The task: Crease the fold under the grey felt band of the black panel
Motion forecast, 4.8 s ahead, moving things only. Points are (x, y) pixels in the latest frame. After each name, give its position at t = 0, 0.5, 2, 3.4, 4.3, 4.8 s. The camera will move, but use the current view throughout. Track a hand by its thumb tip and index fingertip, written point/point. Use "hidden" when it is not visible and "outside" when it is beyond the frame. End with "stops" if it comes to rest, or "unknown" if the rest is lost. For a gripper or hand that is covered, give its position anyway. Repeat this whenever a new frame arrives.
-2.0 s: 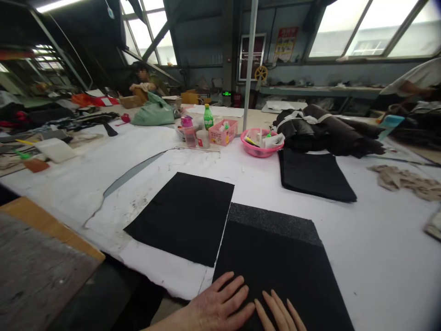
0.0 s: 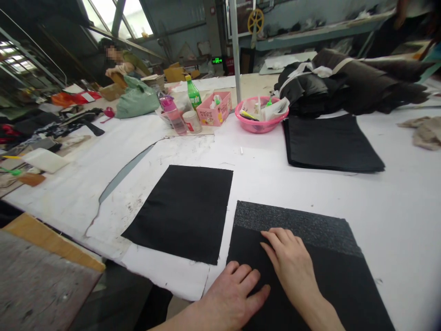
black fabric panel: (300, 285) (294, 278) (295, 282) (294, 266) (294, 268) (294, 271)
left hand: outside/(270, 287) (250, 249)/(255, 240) (254, 237)/(247, 232) (237, 228)/(240, 227) (237, 229)/(240, 228) (231, 227)/(237, 223)
right hand: (268, 242)/(263, 235) (263, 235)/(261, 236) (338, 243)/(343, 241) (263, 230)/(252, 228) (261, 229)/(249, 225) (260, 232)/(248, 225)

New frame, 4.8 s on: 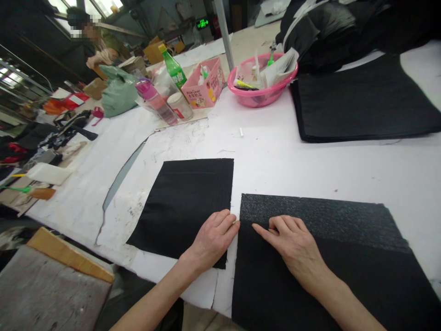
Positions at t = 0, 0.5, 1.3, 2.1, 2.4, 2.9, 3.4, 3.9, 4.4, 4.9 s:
black fabric panel: (320, 283) (324, 289) (326, 292) (331, 299) (332, 301) (336, 303) (338, 305) (340, 304) (342, 302) (340, 298)
left hand: (236, 229)/(243, 223) (246, 237)/(256, 227) (255, 241)/(269, 228) (272, 242)/(290, 234) (277, 243)/(299, 234) (292, 246)/(312, 236) (302, 248)/(324, 240) (319, 251)/(343, 244) (335, 255)/(361, 248) (352, 260)/(382, 253)
right hand: (272, 232)/(256, 224) (286, 233)/(271, 227) (294, 237)/(279, 231) (317, 242)/(300, 234) (333, 244)/(314, 237) (345, 248)/(326, 240) (361, 253)/(337, 241) (390, 258)/(364, 246) (405, 264)/(374, 248) (432, 271)/(401, 255)

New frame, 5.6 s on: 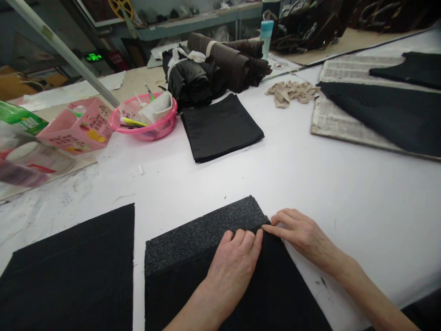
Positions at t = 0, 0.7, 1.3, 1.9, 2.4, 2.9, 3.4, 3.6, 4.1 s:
black fabric panel: (224, 296) (222, 292) (222, 293) (223, 301) (223, 309) (221, 316) (218, 326) (219, 326) (212, 330)
left hand: (250, 250)/(261, 230) (251, 248)/(263, 230) (256, 248)/(265, 229) (248, 252)/(253, 236) (168, 300)/(179, 278) (177, 286)/(186, 274) (215, 265)/(218, 261) (178, 280)/(184, 281) (122, 313)/(135, 312)
right hand: (277, 231)/(264, 229) (278, 227)/(269, 227) (280, 232)/(270, 230) (283, 238)/(262, 224) (281, 238)/(266, 224) (228, 248)/(229, 247) (226, 260)/(232, 261) (236, 257)/(246, 256) (255, 243)/(262, 239)

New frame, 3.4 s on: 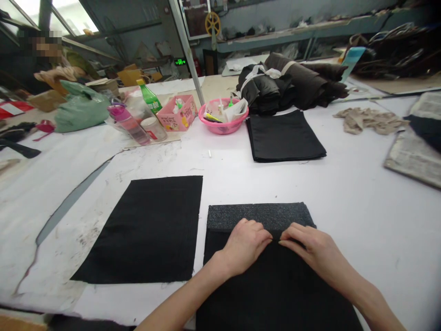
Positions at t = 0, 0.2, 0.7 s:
left hand: (271, 241)/(271, 241) (241, 238)/(243, 243) (207, 240)/(210, 245)
right hand: (283, 241)/(285, 245) (291, 243)/(297, 247) (313, 238)/(315, 240)

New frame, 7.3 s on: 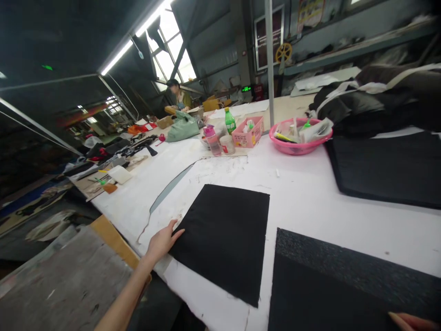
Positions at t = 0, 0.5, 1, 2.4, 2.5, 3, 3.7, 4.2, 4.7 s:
black fabric panel: hidden (340, 285) outside outside outside outside outside outside outside
left hand: (182, 229)/(177, 222) (224, 228)/(226, 223) (237, 237)/(240, 235) (287, 269)/(281, 254) (292, 271)/(287, 256) (296, 268)/(291, 269) (296, 270)/(289, 264) (289, 257)/(289, 258) (283, 258)/(287, 259)

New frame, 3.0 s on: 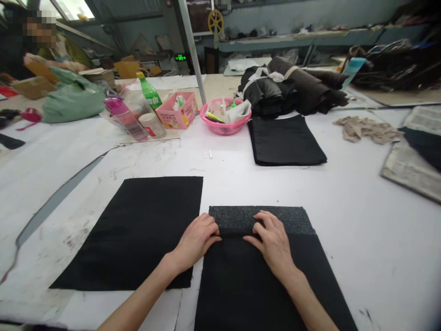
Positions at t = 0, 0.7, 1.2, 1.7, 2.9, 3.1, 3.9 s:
black fabric panel: (267, 280) (266, 275) (264, 264) (262, 260) (263, 259) (264, 260) (267, 266)
left hand: (220, 236)/(216, 238) (221, 238)/(216, 235) (215, 229)/(215, 230) (210, 232)/(214, 231) (211, 233)/(216, 231) (210, 233)/(215, 230) (212, 239)/(219, 228)
right hand: (248, 234)/(257, 235) (241, 235)/(238, 226) (230, 231)/(224, 229) (232, 230)/(221, 228) (231, 229)/(220, 227) (231, 229)/(220, 228) (230, 233)/(222, 229)

